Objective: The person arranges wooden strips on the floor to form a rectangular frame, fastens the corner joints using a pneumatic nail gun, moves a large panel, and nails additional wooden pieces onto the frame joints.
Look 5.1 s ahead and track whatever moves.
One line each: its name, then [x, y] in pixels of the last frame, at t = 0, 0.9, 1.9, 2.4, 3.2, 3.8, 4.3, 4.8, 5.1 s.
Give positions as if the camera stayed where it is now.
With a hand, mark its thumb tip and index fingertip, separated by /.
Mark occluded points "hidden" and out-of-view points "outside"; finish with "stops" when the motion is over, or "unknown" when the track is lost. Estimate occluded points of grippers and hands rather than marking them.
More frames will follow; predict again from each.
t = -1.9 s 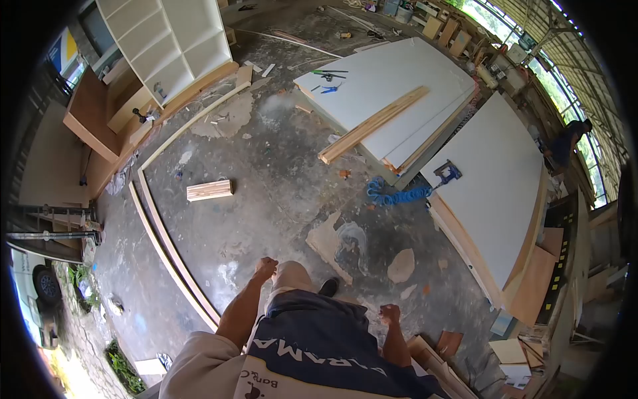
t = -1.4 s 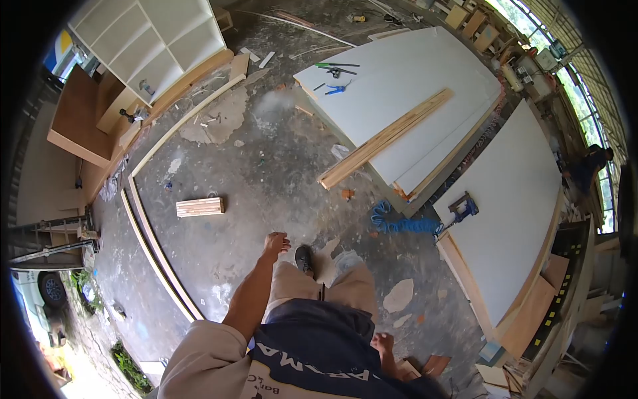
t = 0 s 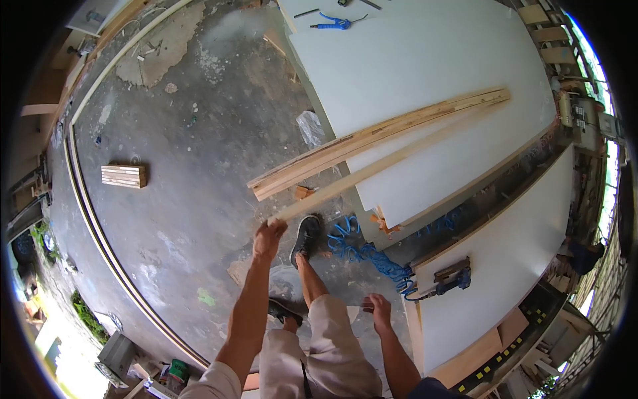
short pale wooden strip: [384, 163] [366, 307] [182, 392] [259, 383] [291, 342] [284, 329] stops
left hand: [273, 221]/[278, 216] outside outside outside [282, 359]/[283, 355] [279, 349]/[280, 347] stops
right hand: [373, 293]/[367, 295] outside outside outside [322, 360]/[318, 355] [317, 341]/[314, 335] stops

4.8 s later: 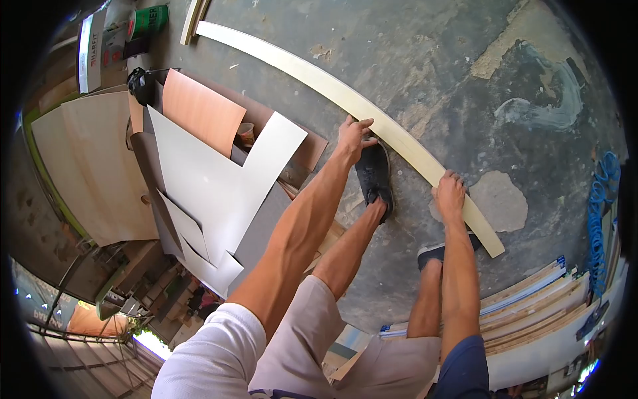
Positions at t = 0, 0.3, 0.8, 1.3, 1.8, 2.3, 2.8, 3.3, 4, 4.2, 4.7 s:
short pale wooden strip: [367, 112] [364, 113] [363, 110] [365, 114] [350, 103] [317, 89] stops
left hand: [371, 119]/[370, 115] [369, 123]/[368, 119] [368, 121]/[367, 114] [366, 118]/[366, 115] [346, 126]/[332, 124] [253, 154]/[254, 148] [194, 25]/[188, 27] outside unknown
right hand: [436, 187]/[451, 175] [438, 190]/[450, 176] [435, 188]/[450, 175] [434, 186]/[444, 180] [426, 189]/[441, 190] [473, 209]/[486, 222] [477, 143]/[482, 170] [463, 5]/[463, 18] [478, 44]/[473, 77] [546, 242]/[504, 255] unknown

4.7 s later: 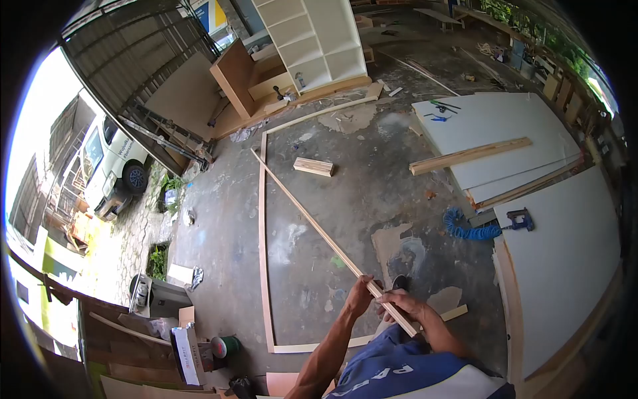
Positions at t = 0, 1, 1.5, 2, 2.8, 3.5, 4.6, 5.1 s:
long pinkish wooden strip: [324, 234] [398, 182] [434, 168] [445, 159] [446, 153] [417, 166] [401, 187] [389, 182]
left hand: [368, 276]/[376, 277] [432, 226]/[431, 229] [459, 216]/[457, 220] [463, 194]/[455, 197] [459, 183]/[449, 190] [457, 206]/[451, 214] [457, 207]/[453, 217] [441, 220]/[436, 228]
right hand: [380, 299]/[377, 303] [480, 300]/[490, 287] [478, 299]/[491, 287] [485, 262]/[490, 254] [499, 215]/[481, 215] [448, 186]/[446, 180] [465, 165]/[464, 159] [446, 226]/[450, 218]

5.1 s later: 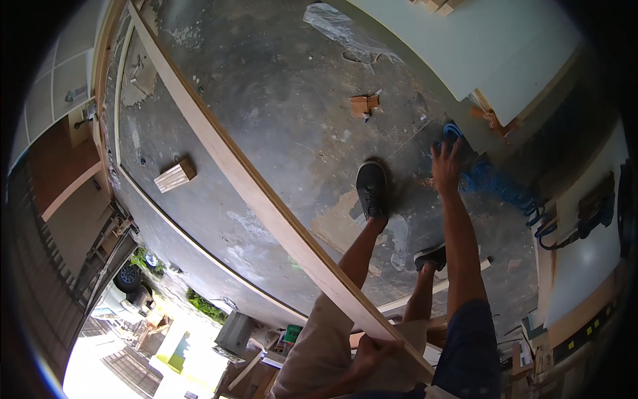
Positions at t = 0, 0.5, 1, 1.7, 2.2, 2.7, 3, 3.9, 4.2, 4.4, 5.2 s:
long pinkish wooden strip: [254, 195] [291, 230] [302, 235] [364, 212] [442, 181] [445, 179] [440, 168] [406, 133] [407, 136] [274, 8] [274, 8]
blue coiled air hose: [483, 178] [525, 243] [510, 217] [512, 163] stops
left hand: [398, 342]/[394, 336] [390, 331]/[389, 325] [389, 324]/[387, 316] [434, 288]/[437, 286] [421, 161]/[415, 159] [441, 170]/[435, 166] [438, 172]/[427, 166] [435, 174]/[445, 163] [438, 207]/[448, 187] [421, 262]/[419, 237] [185, 266]/[191, 263]
right hand: [432, 166]/[437, 141] [556, 276]/[564, 265] [513, 186]/[515, 186] [451, 311]/[468, 282] [481, 247]/[493, 234] [475, 239]/[488, 230] [478, 237]/[487, 228] [478, 239]/[485, 228] [474, 248]/[492, 238] [467, 282]/[482, 270] [447, 289]/[474, 276]

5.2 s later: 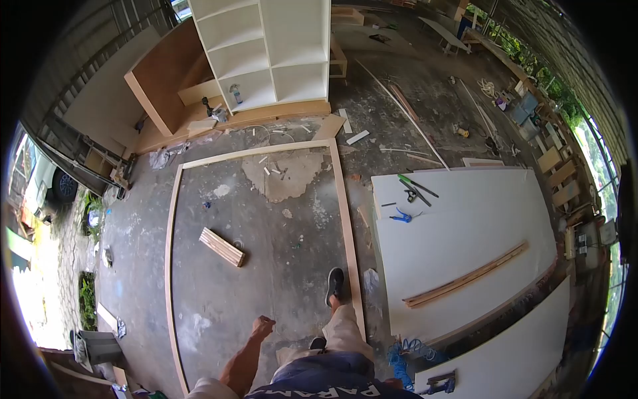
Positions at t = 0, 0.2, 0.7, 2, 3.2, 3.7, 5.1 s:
long pinkish wooden strip: [350, 249] [350, 249] [350, 249] [350, 249] [350, 249] [350, 249] [333, 151]
short pale wooden strip: [255, 152] [255, 152] [255, 152] [276, 165] [280, 161] [281, 159] [281, 150]
left hand: [275, 322]/[270, 322] [283, 272]/[279, 275] [287, 186]/[284, 189] [337, 147]/[331, 142] [328, 145]/[330, 142] stops
right hand: [383, 361]/[388, 362] [393, 333]/[399, 333] [392, 162]/[393, 156] [334, 135]/[320, 128] [344, 108]/[343, 106] [347, 133]/[346, 131] [335, 144]/[332, 139]

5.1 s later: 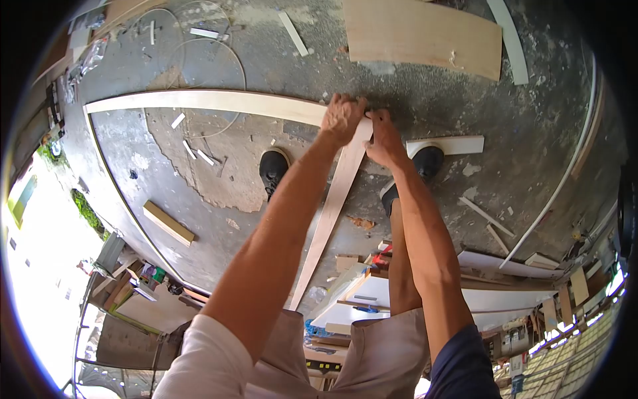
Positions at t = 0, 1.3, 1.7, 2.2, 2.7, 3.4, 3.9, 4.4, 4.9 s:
long pinkish wooden strip: [329, 214] [305, 272] stops
blue coiled air hose: hidden [312, 330] [312, 330] [312, 330] [312, 330] [312, 330] [312, 330] [312, 330] [293, 329]
blue pneumatic nail gun: hidden [323, 352] [323, 352] [323, 352] [323, 352] [323, 352] [323, 352] [329, 347] [278, 347]
short pale wooden strip: [214, 99] [242, 311] stops
left hand: [355, 115]/[361, 102] [197, 350]/[199, 342] [204, 341]/[208, 335] [219, 338]/[227, 333] [262, 353]/[265, 350] [255, 359]/[258, 356] [246, 359]/[246, 356] [248, 361]/[247, 359] [257, 366]/[256, 365]
right hand: [367, 140]/[370, 113] [142, 327]/[139, 315] [135, 296]/[134, 288] [119, 298]/[119, 294] [188, 327]/[187, 324] [227, 345]/[227, 343] [287, 354]/[287, 351] [324, 346]/[324, 345] [274, 348]/[275, 347]

